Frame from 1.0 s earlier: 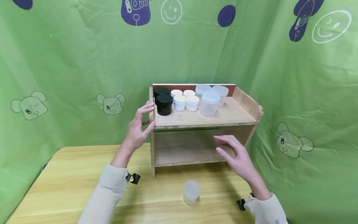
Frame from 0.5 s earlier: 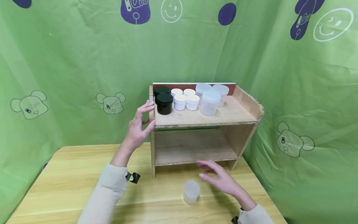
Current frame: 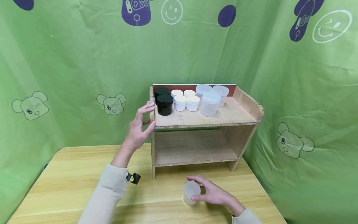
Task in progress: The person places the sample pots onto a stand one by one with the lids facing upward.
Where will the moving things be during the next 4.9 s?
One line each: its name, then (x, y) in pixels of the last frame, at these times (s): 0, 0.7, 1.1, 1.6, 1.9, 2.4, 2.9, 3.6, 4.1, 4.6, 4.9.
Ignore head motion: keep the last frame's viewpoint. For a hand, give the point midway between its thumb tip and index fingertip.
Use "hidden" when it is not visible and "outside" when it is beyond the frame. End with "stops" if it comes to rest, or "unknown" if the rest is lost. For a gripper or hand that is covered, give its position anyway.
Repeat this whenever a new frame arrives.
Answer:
translucent plastic sample pot: (192, 193) (192, 192) (193, 184) (196, 175) (198, 170) (203, 158) (216, 134) (235, 101) (235, 96) (230, 100) (229, 102)
right hand: (197, 185) (196, 186) (197, 177) (201, 169) (205, 165) (210, 154) (223, 130) (243, 94) (243, 89) (240, 93) (238, 94)

